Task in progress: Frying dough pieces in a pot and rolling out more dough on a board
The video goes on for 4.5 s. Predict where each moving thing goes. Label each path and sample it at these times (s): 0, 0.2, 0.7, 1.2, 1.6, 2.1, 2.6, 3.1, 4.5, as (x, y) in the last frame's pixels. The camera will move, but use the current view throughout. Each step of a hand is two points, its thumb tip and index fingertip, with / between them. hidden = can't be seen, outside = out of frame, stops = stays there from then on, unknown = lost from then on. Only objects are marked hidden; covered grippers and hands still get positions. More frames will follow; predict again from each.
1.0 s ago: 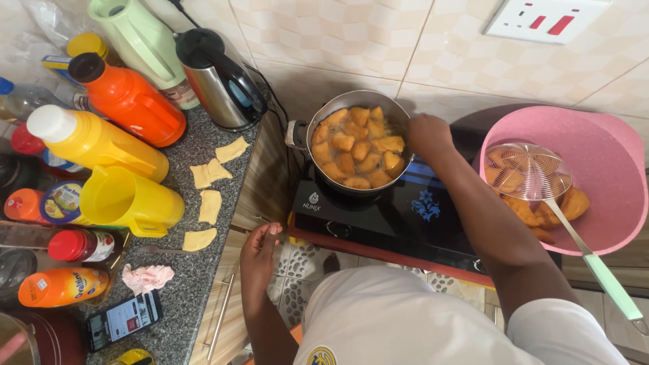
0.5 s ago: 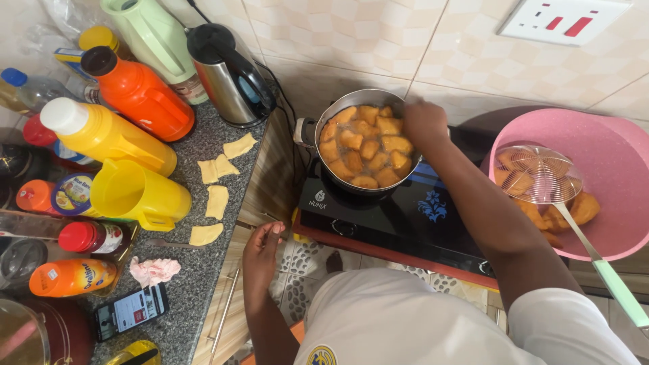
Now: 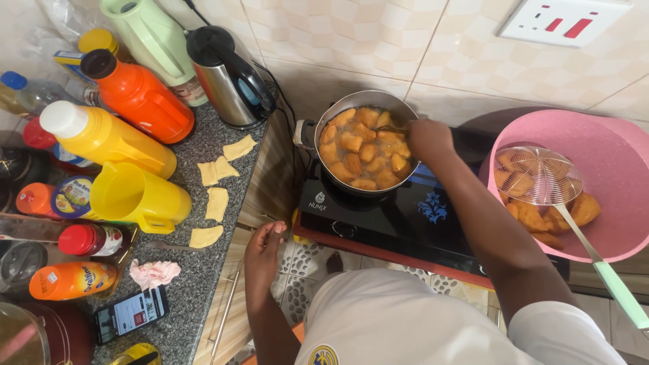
metal fork: (396, 128) (399, 125) (412, 129) (407, 124) (396, 128) (391, 121) (397, 127) hidden (361, 138)
left hand: (278, 227)/(282, 222) (278, 227)/(282, 223) (278, 230)/(282, 225) (276, 229)/(280, 225) (285, 223)/(288, 220) (281, 227)/(285, 223) (281, 226)/(285, 221) (277, 226)/(282, 222) (287, 129)/(286, 121)
right hand: (412, 137)/(411, 135) (414, 133)/(413, 135) (425, 127)/(429, 132) (427, 112)/(433, 115) (406, 131)/(410, 130) (401, 126)/(403, 127) (409, 134)/(409, 133) (396, 125)/(394, 118) (385, 138)/(383, 140)

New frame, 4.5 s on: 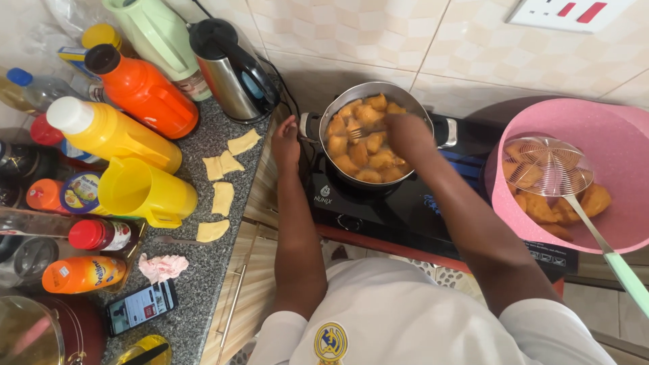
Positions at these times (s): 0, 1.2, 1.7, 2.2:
metal fork: (367, 131) (411, 155) (402, 157) hidden
right hand: (391, 131)/(390, 133) (423, 159)/(424, 161) (410, 154)/(414, 156) (413, 143)/(413, 148)

